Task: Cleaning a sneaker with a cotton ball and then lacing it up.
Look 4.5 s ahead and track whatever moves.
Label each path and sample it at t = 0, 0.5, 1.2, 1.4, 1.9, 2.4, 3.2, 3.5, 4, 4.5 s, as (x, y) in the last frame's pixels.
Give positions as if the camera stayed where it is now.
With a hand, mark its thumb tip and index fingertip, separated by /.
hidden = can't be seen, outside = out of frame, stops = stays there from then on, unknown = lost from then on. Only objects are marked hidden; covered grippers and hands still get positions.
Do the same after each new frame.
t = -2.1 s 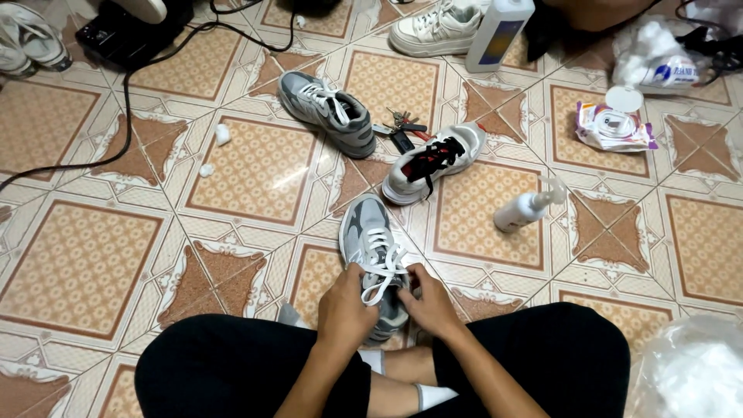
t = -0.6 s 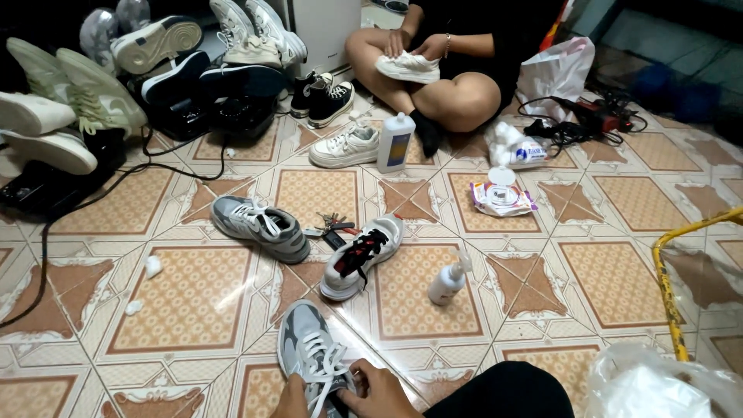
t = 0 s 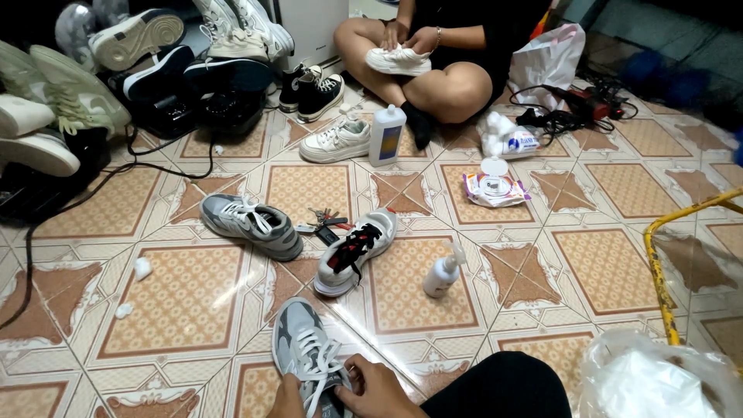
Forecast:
gray sneaker with white laces: (309, 359) (309, 359) (322, 327) (332, 317) (320, 338) (304, 368) (213, 262) (216, 256) stops
white and red sneaker with black laces: (355, 253) (355, 253) (355, 253) (355, 253) (355, 253) (355, 253) (355, 253) (355, 253) (361, 251) (355, 330)
left hand: (307, 405)/(300, 393) (312, 407)/(298, 388) (327, 387)/(312, 358) (318, 368)/(296, 344) (335, 389)/(306, 357) (320, 400)/(310, 362) (205, 260)/(206, 244) (220, 257)/(200, 228) (352, 297)/(344, 283) (361, 401)/(358, 376)
right hand: (336, 392)/(343, 372) (335, 392)/(345, 374) (358, 354)/(357, 340) (366, 349)/(367, 330) (361, 356)/(359, 338) (341, 377)/(340, 357) (328, 388)/(324, 389) (323, 388)/(321, 389) (333, 371)/(329, 364) (376, 385)/(373, 365)

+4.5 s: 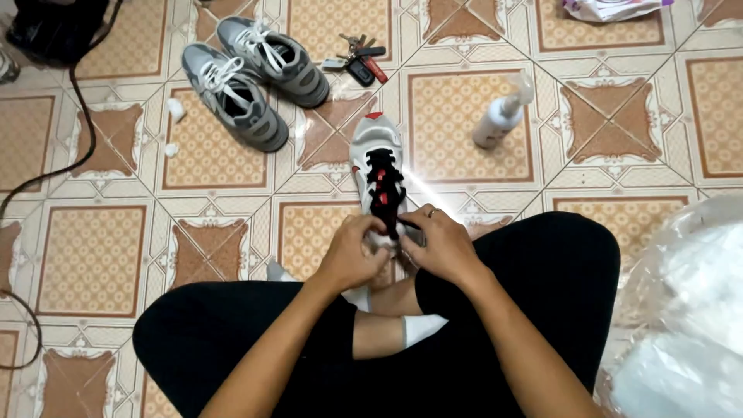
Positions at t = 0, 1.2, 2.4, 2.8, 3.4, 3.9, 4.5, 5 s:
white and red sneaker with black laces: (382, 186) (372, 189) (398, 188) (397, 186) (395, 183) (398, 184) (396, 185) (399, 192)
left hand: (387, 250)/(386, 229) (365, 224)/(365, 222) (378, 219)/(374, 205) (406, 209)/(402, 195) (272, 166)/(284, 184) (389, 179)/(385, 173) (398, 174)/(396, 171) (399, 180)/(391, 184)
right hand: (403, 239)/(402, 220) (396, 206)/(399, 211) (439, 179)/(432, 172) (418, 193)/(410, 185) (521, 153)/(531, 150) (417, 162)/(416, 159) (404, 174)/(405, 165) (406, 175)/(407, 167)

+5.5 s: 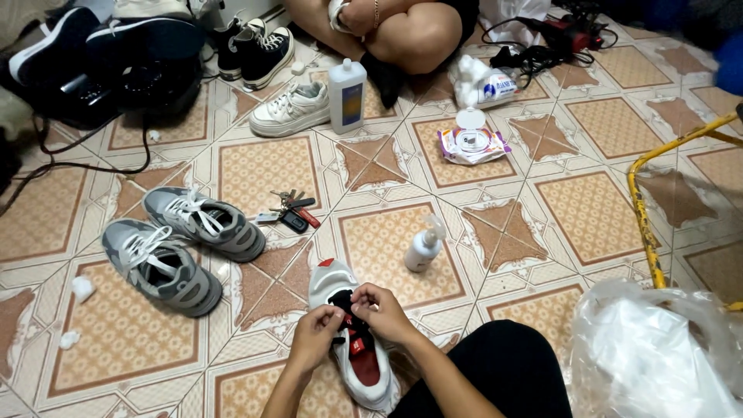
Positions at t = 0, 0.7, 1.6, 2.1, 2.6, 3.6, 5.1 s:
left hand: (342, 312)/(346, 317) (340, 318)/(340, 323) (340, 320)/(339, 315) (339, 320)/(341, 312) (341, 317)/(342, 310) (332, 328)/(337, 328) (351, 324)/(343, 334)
right hand: (352, 308)/(352, 301) (361, 307)/(374, 301) (363, 306)/(362, 298) (367, 309)/(363, 302) (365, 308)/(365, 306) (374, 313)/(372, 314) (366, 310)/(371, 315)

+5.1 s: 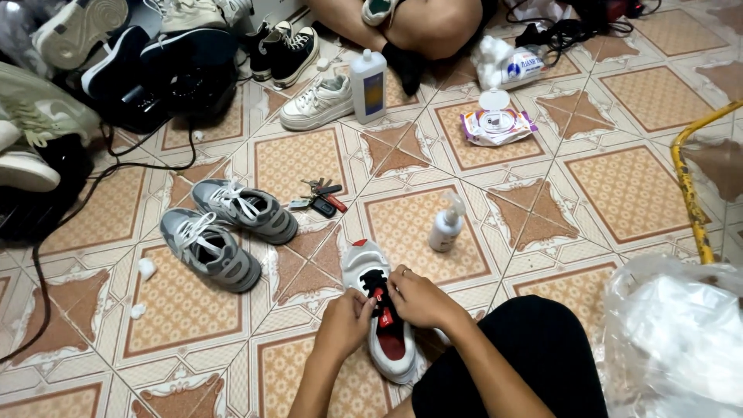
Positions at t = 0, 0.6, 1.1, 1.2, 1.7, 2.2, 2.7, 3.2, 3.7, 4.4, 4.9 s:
left hand: (374, 300)/(366, 309) (373, 306)/(367, 307) (368, 306)/(368, 307) (366, 309)/(366, 310) (365, 314)/(363, 316) (368, 309)/(366, 305) (365, 308)/(358, 295) (367, 310)/(372, 301) (364, 312)/(362, 309) (360, 309)/(362, 313) (365, 309)/(363, 300)

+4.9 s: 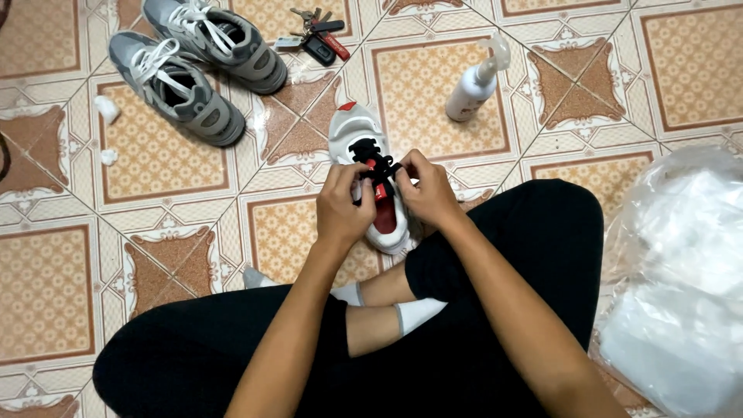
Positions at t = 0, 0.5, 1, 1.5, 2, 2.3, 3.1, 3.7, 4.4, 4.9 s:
white and red sneaker with black laces: (371, 175) (373, 180) (370, 180) (366, 180) (367, 176) (367, 174) (369, 168) (368, 169) (359, 172) (356, 170)
left hand: (369, 180)/(368, 171) (395, 186)/(385, 166) (393, 184)/(386, 170) (383, 177)/(380, 169) (378, 178)/(372, 162) (359, 178)/(363, 168) (372, 173)/(368, 172) (361, 175)/(360, 173) (360, 191)/(354, 195) (367, 177)/(364, 177)
right hand: (400, 171)/(402, 172) (396, 167)/(394, 169) (395, 174)/(392, 179) (394, 172)/(389, 174) (397, 170)/(394, 171) (392, 173)/(393, 162) (391, 190)/(388, 172) (397, 185)/(396, 171) (388, 191)/(386, 178) (385, 186)/(382, 176)

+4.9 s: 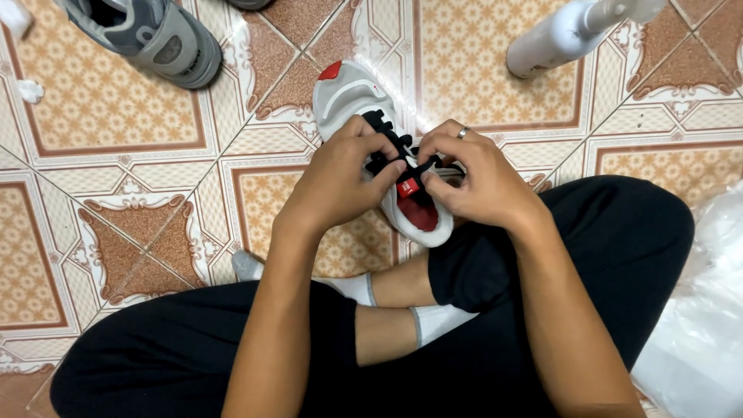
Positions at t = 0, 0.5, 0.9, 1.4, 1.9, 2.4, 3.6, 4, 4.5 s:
white and red sneaker with black laces: (385, 153) (386, 153) (385, 152) (387, 152) (393, 157) (394, 166) (388, 152) stops
left hand: (401, 168)/(395, 163) (400, 163)/(399, 160) (394, 162)/(392, 162) (385, 157)/(384, 160) (364, 154)/(364, 155) (390, 188)/(394, 166) (383, 154)/(403, 170) (386, 151)/(399, 163) (382, 158)/(383, 152)
right hand: (423, 179)/(420, 165) (434, 166)/(421, 137) (421, 185)/(425, 153) (423, 165)/(432, 163) (441, 158)/(453, 157) (428, 168)/(431, 156) (428, 167)/(424, 153) (430, 164)/(424, 151) (434, 153)/(437, 149)

